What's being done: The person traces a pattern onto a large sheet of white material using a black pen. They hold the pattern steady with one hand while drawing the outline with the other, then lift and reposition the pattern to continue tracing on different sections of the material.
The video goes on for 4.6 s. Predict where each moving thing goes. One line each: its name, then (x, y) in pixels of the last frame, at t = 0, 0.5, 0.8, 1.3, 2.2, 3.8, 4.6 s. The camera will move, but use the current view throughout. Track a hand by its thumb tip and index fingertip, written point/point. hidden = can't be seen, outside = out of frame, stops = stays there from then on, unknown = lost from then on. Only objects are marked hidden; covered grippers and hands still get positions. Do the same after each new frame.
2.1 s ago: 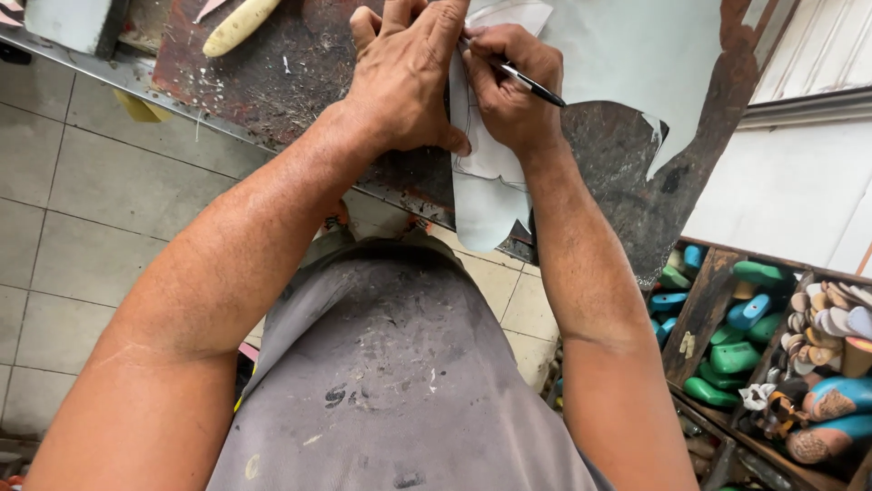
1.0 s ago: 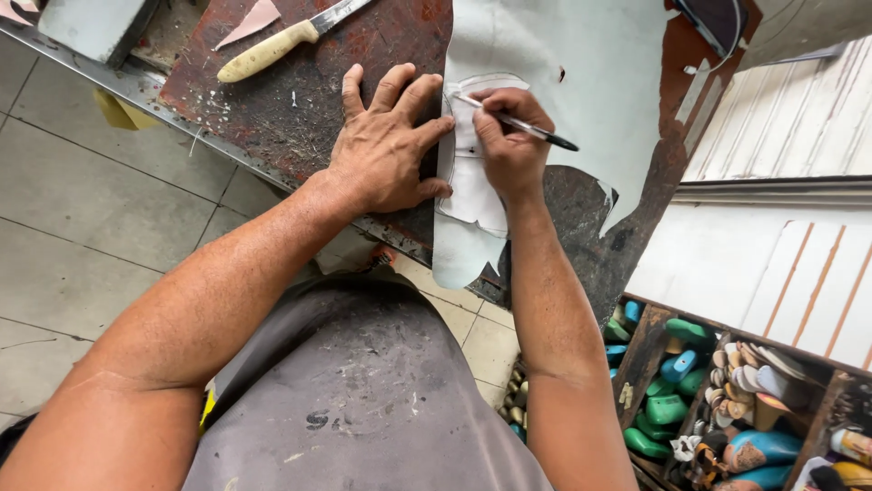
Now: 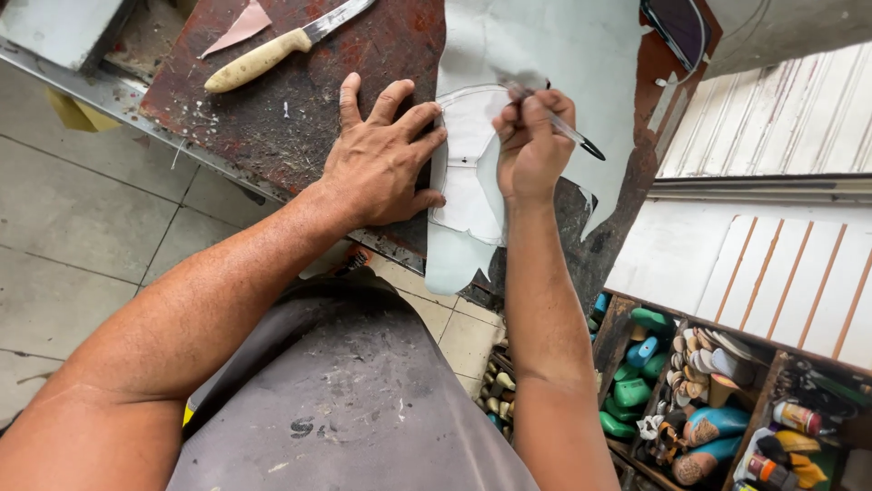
black pen: (560, 125) (578, 134) (584, 195) (518, 231) (580, 223) (556, 316) (635, 279)
white paper pattern: (465, 162) (467, 172) (462, 165) (472, 162) (524, 185) (533, 104) (499, 179)
large white material sheet: (552, 57) (552, 57) (552, 57) (552, 57) (552, 57) (577, 129) (570, 107)
left hand: (441, 203)/(442, 132) (440, 205)/(439, 135) (444, 199)/(436, 132) (439, 200)/(440, 137) (445, 242)/(491, 177) (526, 88)/(529, 81) (492, 296)/(528, 242)
right hand: (531, 99)/(540, 99) (547, 98)/(541, 88) (568, 164)/(552, 146) (498, 240)/(502, 228) (525, 244)/(528, 235) (541, 302)/(542, 291) (612, 261)/(619, 249)

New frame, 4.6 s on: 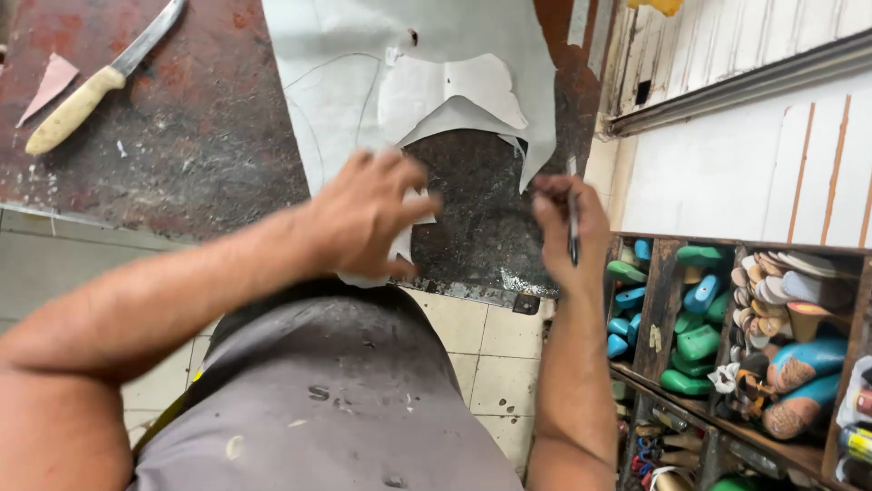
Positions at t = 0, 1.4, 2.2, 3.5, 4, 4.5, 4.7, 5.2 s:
black pen: (572, 213) (503, 173) (472, 186) (393, 144) (396, 152) (393, 153) (391, 153) (368, 125)
white paper pattern: (450, 85) (450, 85) (450, 85) (348, 142) (347, 147) stops
large white material sheet: (422, 41) hidden (309, 63) (109, 92) stops
right hand: (539, 200)/(546, 184) (482, 170)/(501, 151) (435, 163)/(457, 159) (359, 158)/(369, 134) (363, 165)/(370, 145) (361, 165)/(366, 147) (357, 166)/(367, 146) (351, 127)/(337, 115)

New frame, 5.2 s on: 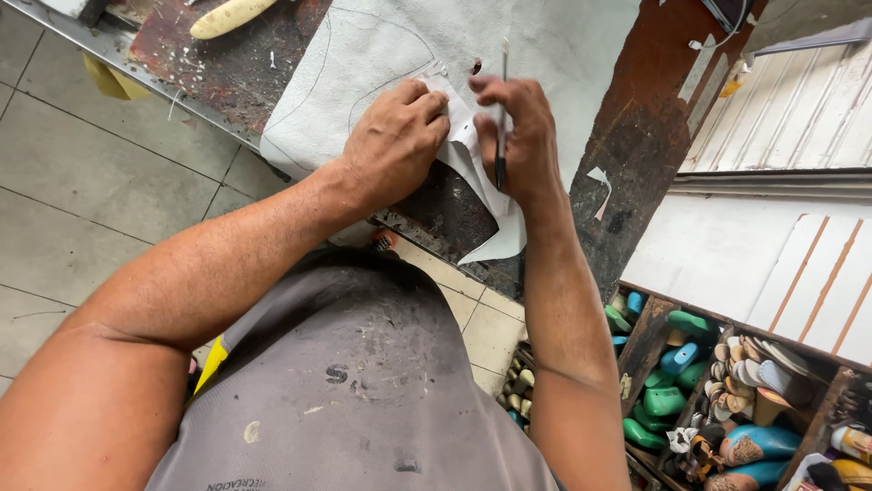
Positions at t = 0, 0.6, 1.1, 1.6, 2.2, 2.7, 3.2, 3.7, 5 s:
black pen: (501, 120) (480, 83) (479, 81) (480, 96) (531, 166) (530, 171) (525, 166) (523, 176) (532, 154)
left hand: (438, 128)/(441, 127) (428, 137)/(431, 131) (431, 136)/(431, 132) (433, 134)/(446, 112) (429, 135)/(421, 129) (418, 137)/(432, 117) (437, 133)/(457, 149) (429, 134)/(443, 153) (457, 228)/(473, 160)
right hand: (483, 116)/(480, 102) (474, 91)/(454, 76) (471, 89)/(453, 74) (454, 96)/(456, 86) (486, 172)/(513, 148) (488, 169)/(515, 152) (483, 169)/(513, 148) (475, 180)/(509, 160) (497, 163)/(518, 139)

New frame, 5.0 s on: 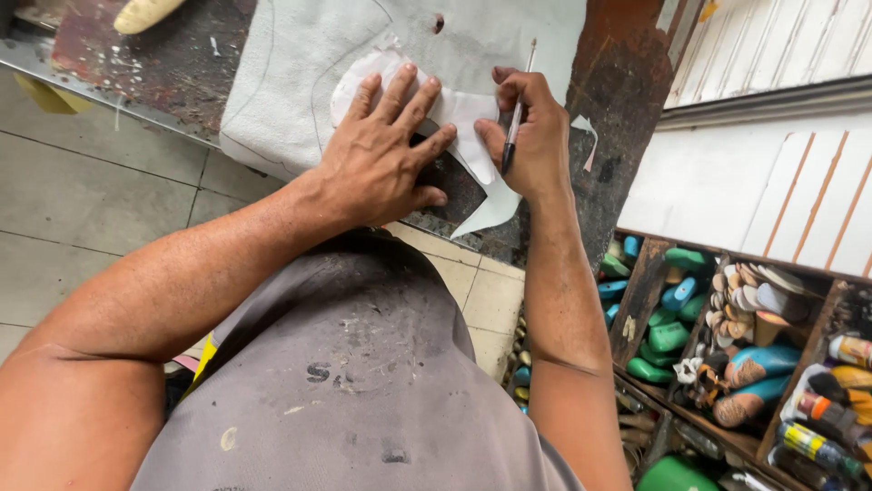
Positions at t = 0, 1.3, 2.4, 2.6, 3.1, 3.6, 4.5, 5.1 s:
black pen: (518, 109) (524, 160) (520, 177) (522, 179) (521, 183) (498, 171) (468, 154) (457, 146)
white paper pattern: (450, 106) (448, 102) (447, 101) (446, 101) (447, 101) (445, 100) (433, 90) (424, 90)
left hand: (450, 199)/(457, 125) (449, 200)/(457, 122) (446, 204)/(457, 125) (446, 203)/(456, 125) (446, 204)/(457, 125) (446, 196)/(453, 119) (361, 113)/(361, 118) (376, 87)/(389, 97)
right hand: (482, 124)/(501, 95) (479, 179)/(504, 155) (482, 180)/(499, 172) (485, 180)/(500, 172) (493, 179)/(500, 178) (480, 165)/(482, 163) (470, 154)/(449, 145) (479, 160)/(440, 140)

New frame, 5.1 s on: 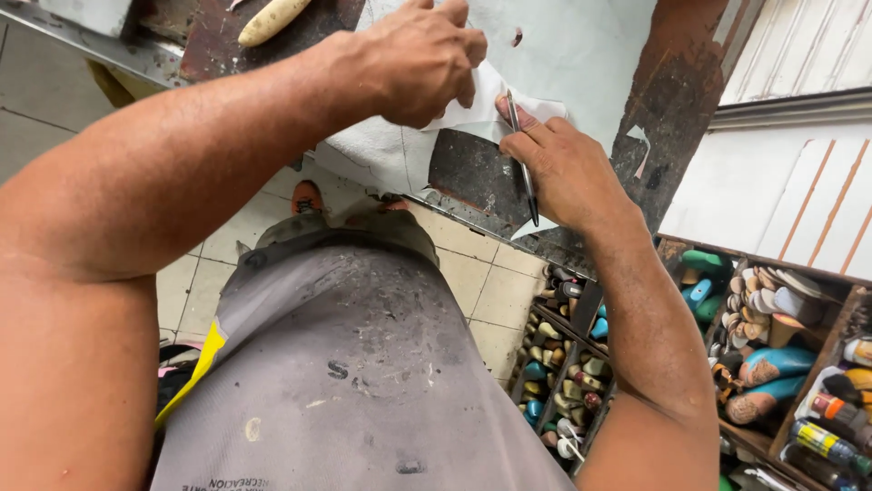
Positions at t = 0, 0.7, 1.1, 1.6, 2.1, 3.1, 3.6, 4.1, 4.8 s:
left hand: (455, 101)/(464, 109) (447, 131)/(465, 110) (450, 108)/(449, 92) (456, 96)/(451, 51) (460, 95)/(456, 46) (429, 80)/(434, 40) (424, 87)/(423, 39) (466, 95)/(457, 96) (477, 105)/(477, 88)
right hand: (542, 171)/(506, 151) (532, 165)/(514, 158) (524, 165)/(511, 159) (526, 159)/(511, 158) (526, 161)/(508, 156) (530, 172)/(515, 156) (533, 172)/(517, 155) stops

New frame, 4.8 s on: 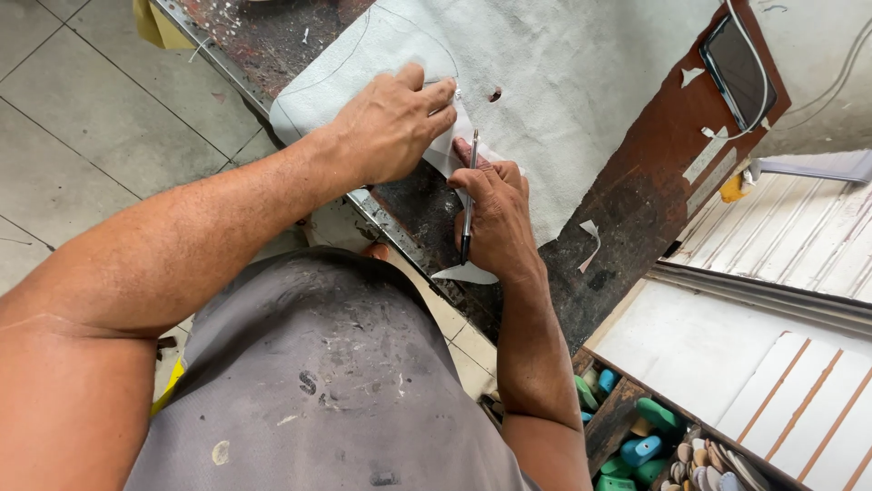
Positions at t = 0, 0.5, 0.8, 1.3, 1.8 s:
black pen: (469, 198) (516, 215) (516, 226) (521, 231) (538, 186)
white paper pattern: (461, 139) (463, 150) (466, 148) (471, 154) (467, 146)
left hand: (432, 130)/(439, 118) (449, 137)/(433, 131) (453, 145)/(444, 133) (477, 177)/(465, 124) (489, 216)/(469, 118)
right hand: (472, 214)/(451, 185) (492, 213)/(494, 204) (473, 230)/(496, 216) (479, 243)/(501, 219) (503, 190)/(520, 172)

